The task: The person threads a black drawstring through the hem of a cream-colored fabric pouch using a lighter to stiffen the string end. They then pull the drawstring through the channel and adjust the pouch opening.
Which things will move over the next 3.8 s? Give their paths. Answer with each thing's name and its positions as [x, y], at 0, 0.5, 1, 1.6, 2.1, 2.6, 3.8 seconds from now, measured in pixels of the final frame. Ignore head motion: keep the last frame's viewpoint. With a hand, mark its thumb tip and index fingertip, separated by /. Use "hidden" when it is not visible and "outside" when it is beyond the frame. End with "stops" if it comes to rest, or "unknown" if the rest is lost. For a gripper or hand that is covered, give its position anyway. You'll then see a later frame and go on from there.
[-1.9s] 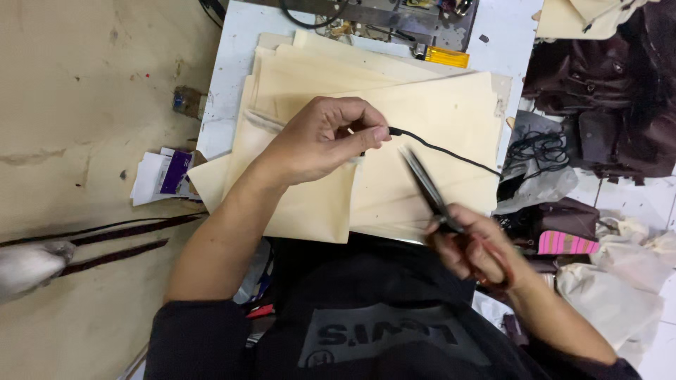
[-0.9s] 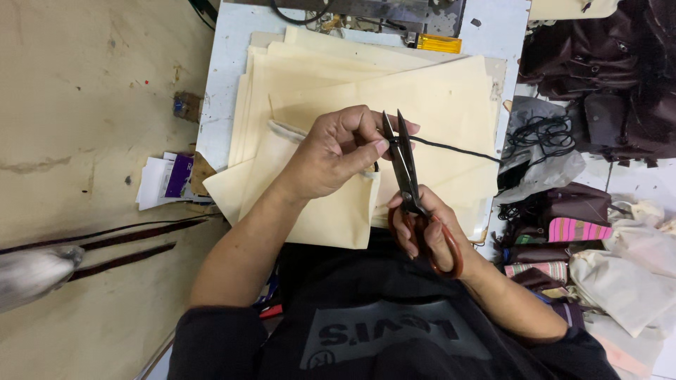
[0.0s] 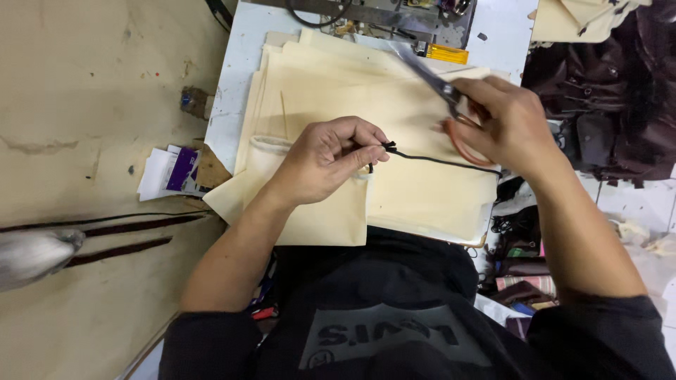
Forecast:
red-handled scissors: [451, 97] [383, 110] stops
yellow lighter: [445, 54] [435, 47] [459, 39] [426, 134] [416, 138] [409, 140] [431, 130]
cream fabric pouch: [325, 209] [320, 210] [314, 210] [318, 209] [315, 212] [316, 212] [353, 220]
left hand: [379, 152]/[379, 150] [377, 143]/[371, 150] [378, 142]/[373, 146] [375, 158]/[380, 154] [375, 160]/[381, 157] [377, 162]/[381, 159] [395, 157]/[393, 149]
right hand: [449, 122]/[454, 87] [434, 54]/[434, 34] [453, 16]/[453, 22] [438, 116]/[417, 136] [417, 126]/[421, 154] [408, 124]/[422, 154] [394, 137]/[401, 140]

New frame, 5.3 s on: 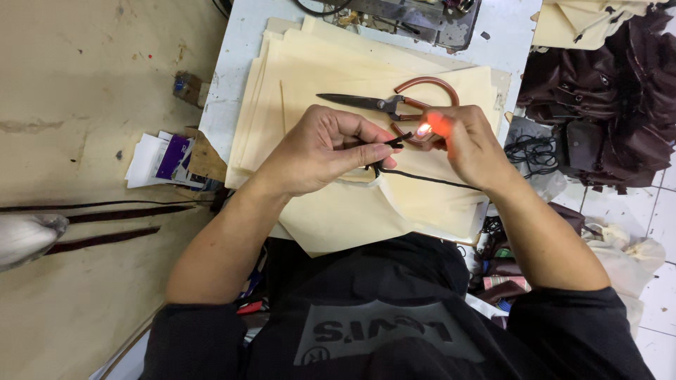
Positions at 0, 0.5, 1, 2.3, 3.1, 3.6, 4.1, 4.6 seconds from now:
yellow lighter: [434, 128] [424, 131] [441, 133] [471, 41] stops
cream fabric pouch: [341, 211] [340, 212] [341, 212] hidden [331, 205] [328, 218] [344, 208] [356, 226]
short black drawstring: [396, 141] [394, 142] [397, 143] hidden [384, 125] [399, 134] [381, 135] [395, 160]
long black cord: [435, 180] [435, 180] [435, 180] [346, 126] [326, 115] stops
right hand: [431, 117]/[424, 147] [427, 116]/[424, 149] [408, 140]/[407, 139] [376, 135]/[375, 132] [382, 133]/[379, 119] [424, 116]/[427, 114] [397, 155]/[399, 154] [403, 157]/[399, 158]

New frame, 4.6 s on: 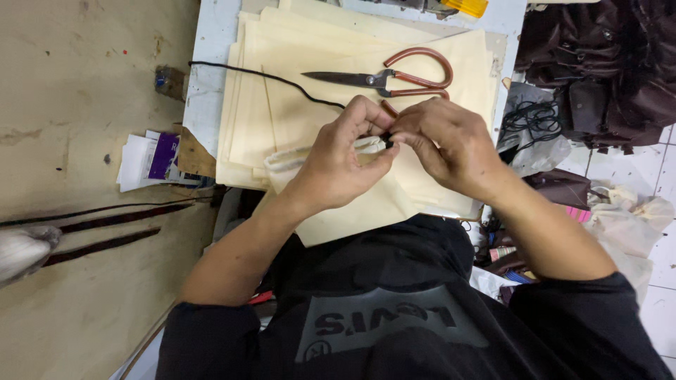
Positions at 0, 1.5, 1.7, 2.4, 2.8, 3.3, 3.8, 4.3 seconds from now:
cream fabric pouch: [352, 211] [363, 199] [367, 198] [373, 198] [371, 196] [368, 198] [357, 201] [346, 198]
left hand: [392, 151]/[390, 122] [384, 136]/[391, 125] [385, 132]/[393, 119] [383, 133]/[388, 123] [383, 133]/[388, 125] [382, 136]/[387, 129] [380, 145]/[384, 134] [368, 151]/[371, 148]
right hand: [395, 134]/[391, 136] [399, 127]/[400, 125] [404, 124]/[405, 120] [394, 131]/[398, 127] [401, 132]/[400, 130] [399, 137]/[400, 134] [394, 150]/[396, 135] [404, 145]/[403, 144]

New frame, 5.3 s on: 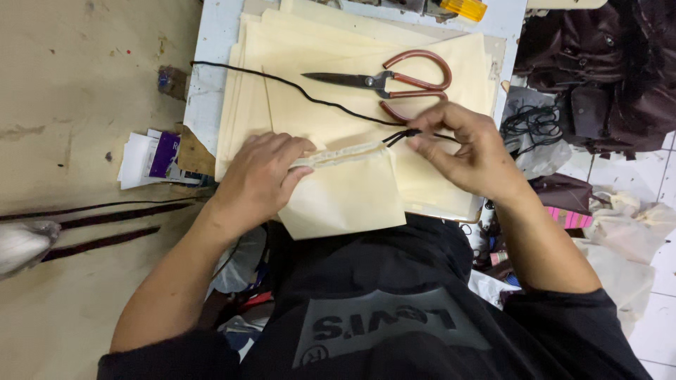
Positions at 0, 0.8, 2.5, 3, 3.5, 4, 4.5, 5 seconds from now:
short black drawstring: [402, 134] [455, 151] hidden hidden hidden hidden hidden hidden
long black cord: [314, 100] [314, 100] [314, 100] [314, 100] [314, 100] [350, 132] [342, 114] [408, 122]
left hand: [313, 172]/[314, 146] [272, 188]/[256, 163] [255, 152]/[249, 147] [251, 214]/[242, 205] [257, 222]/[246, 215] [319, 121]/[310, 114] [341, 117]/[329, 107] [307, 112]/[302, 116]
right hand: [410, 146]/[413, 131] [430, 196]/[434, 169] unknown

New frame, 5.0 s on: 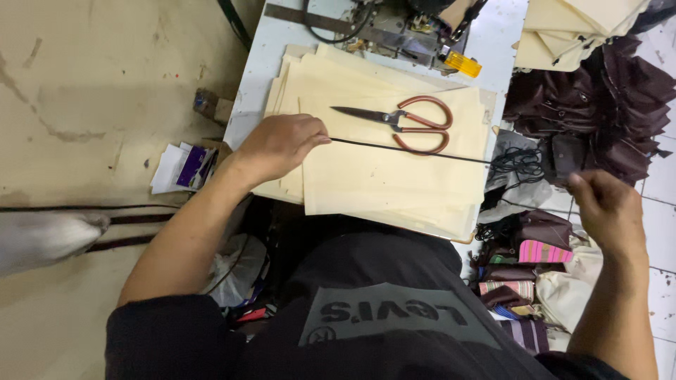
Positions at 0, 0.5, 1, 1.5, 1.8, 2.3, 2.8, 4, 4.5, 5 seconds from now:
long black cord: [407, 151] [467, 163] [460, 104] [468, 92] [454, 87] [437, 96] [432, 97] [428, 99] [433, 113] [427, 121]
thin metal threading needle: hidden hidden hidden [426, 61] [431, 89] [420, 92] [420, 97] [416, 115] [419, 132] [423, 151]
left hand: [327, 139]/[322, 142] [432, 154]/[415, 156] [387, 67]/[390, 62] [422, 54]/[422, 38] [415, 93]/[406, 92] [417, 107]/[422, 103] [414, 110]/[415, 105] [417, 98]/[424, 89] [413, 92]/[411, 95] [366, 80]/[367, 70]
right hand: [572, 179]/[567, 185] [451, 169]/[450, 150] [455, 112]/[451, 115] [464, 106]/[461, 110] [452, 99]/[449, 98] [434, 111]/[435, 108] [429, 113]/[430, 109] [425, 109]/[426, 110] [422, 126]/[420, 123] [425, 140]/[424, 140]

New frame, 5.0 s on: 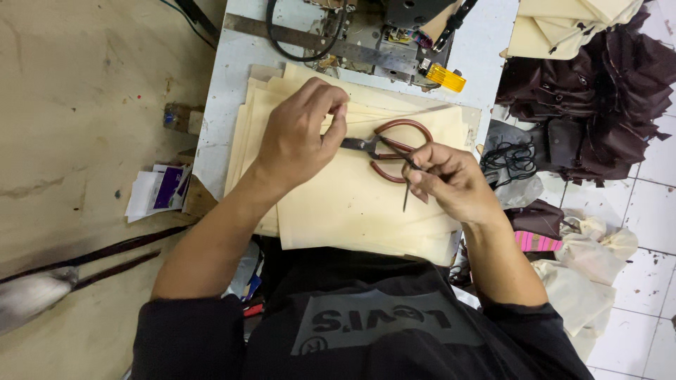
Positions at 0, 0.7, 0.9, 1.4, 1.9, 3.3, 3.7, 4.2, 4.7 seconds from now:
red-handled scissors: [369, 145] [369, 145] [369, 145] [369, 145] [369, 145] [451, 124] [452, 135] [464, 134] [490, 188]
long black cord: [411, 161] [377, 119] hidden hidden hidden [468, 88] stops
thin metal threading needle: [407, 191] [377, 127] [387, 112] [406, 84] [394, 73] [412, 78] stops
cream fabric pouch: [364, 185] [364, 185] [360, 185] [335, 184] [93, 206] [350, 186] [362, 205] [376, 209] [389, 191]
left hand: [343, 115]/[345, 104] [306, 153]/[293, 153] [291, 155]/[273, 159] [252, 153]/[248, 154] outside [386, 141]/[382, 141] [402, 146]/[404, 151] [419, 146]/[421, 150] [423, 121]/[429, 125]
right hand: [409, 177]/[409, 176] [378, 145]/[383, 145] [365, 142]/[375, 147] [413, 99]/[419, 99] [398, 69]/[408, 76] [406, 143]/[426, 121] [413, 152]/[432, 131] [427, 149]/[450, 129] [465, 205]/[471, 188]

